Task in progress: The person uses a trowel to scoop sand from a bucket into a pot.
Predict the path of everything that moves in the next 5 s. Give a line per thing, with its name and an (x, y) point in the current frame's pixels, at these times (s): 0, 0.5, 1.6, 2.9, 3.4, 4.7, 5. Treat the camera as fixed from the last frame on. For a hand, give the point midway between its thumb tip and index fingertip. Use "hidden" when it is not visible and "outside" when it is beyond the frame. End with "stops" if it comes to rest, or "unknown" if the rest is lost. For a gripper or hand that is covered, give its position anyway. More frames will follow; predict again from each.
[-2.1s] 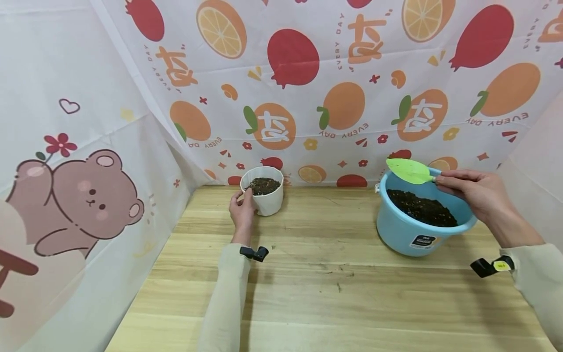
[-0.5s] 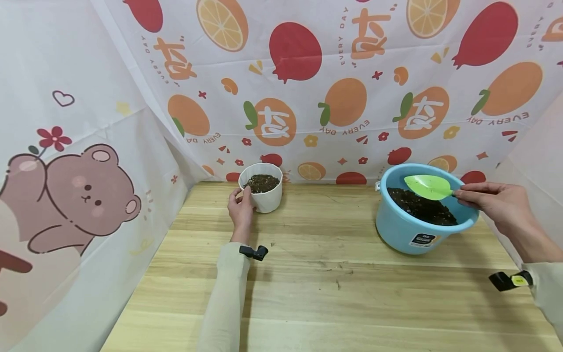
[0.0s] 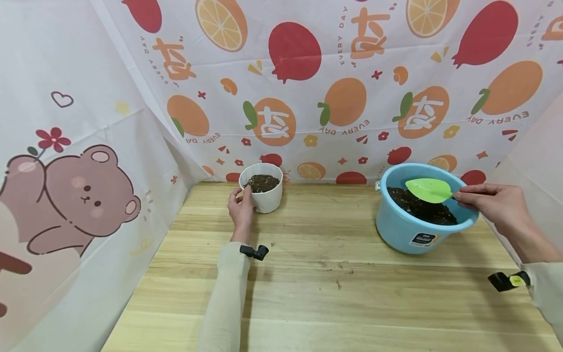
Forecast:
green garden trowel: (438, 192) (436, 195) (429, 204) (425, 202) (423, 202) (418, 202) (418, 202)
right hand: (442, 194) (440, 195) (430, 202) (424, 203) (420, 204) (412, 205) (412, 205)

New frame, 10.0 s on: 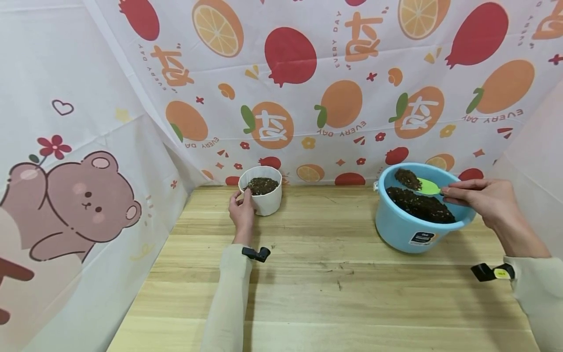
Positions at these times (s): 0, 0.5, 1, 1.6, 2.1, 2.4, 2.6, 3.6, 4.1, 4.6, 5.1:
green garden trowel: (429, 188) (428, 185) (423, 179) (408, 171) (393, 166) (379, 164) (372, 163) (338, 162) (323, 161) (309, 163) (300, 164)
right hand: (431, 187) (429, 185) (423, 177) (409, 168) (392, 164) (379, 162) (371, 161) (338, 159) (323, 159) (307, 161) (296, 162)

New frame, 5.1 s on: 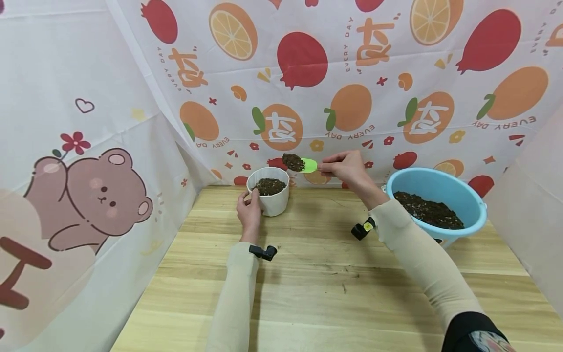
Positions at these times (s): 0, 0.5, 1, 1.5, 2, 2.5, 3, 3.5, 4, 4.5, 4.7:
green garden trowel: (309, 165) (300, 167) (292, 173) (285, 175) (282, 177) (277, 178) stops
right hand: (305, 163) (296, 166) (287, 172) (279, 174) (274, 177) (268, 178) (267, 178) (265, 178) stops

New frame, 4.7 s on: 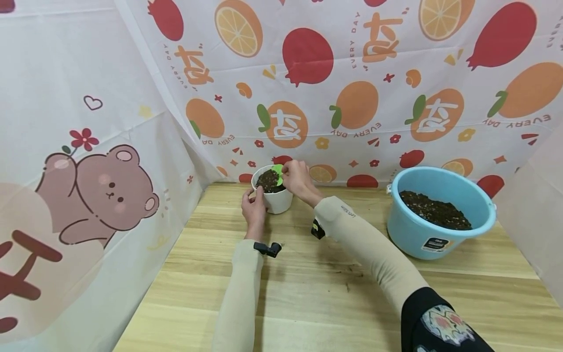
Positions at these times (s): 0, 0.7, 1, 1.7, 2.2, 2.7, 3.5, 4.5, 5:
green garden trowel: (279, 174) (282, 171) (283, 171) (283, 169) (282, 168) (284, 169) (292, 164) (322, 152) (356, 144)
right hand: (267, 174) (272, 172) (274, 173) (276, 172) (276, 172) (277, 171) (285, 163) (321, 149) (359, 142)

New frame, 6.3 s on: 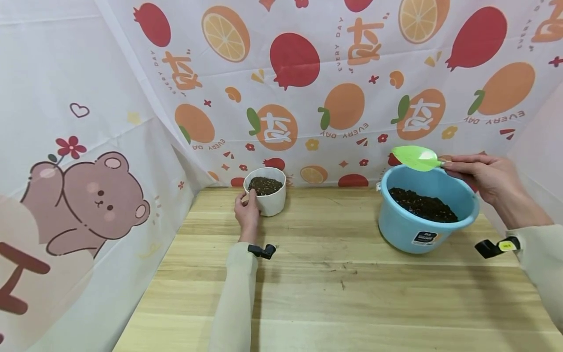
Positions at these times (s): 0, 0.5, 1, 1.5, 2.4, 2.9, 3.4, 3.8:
green garden trowel: (426, 160) (443, 172) (449, 183) (448, 191) (450, 196) stops
right hand: (433, 159) (449, 172) (450, 181) (452, 190) (448, 193) (446, 194) stops

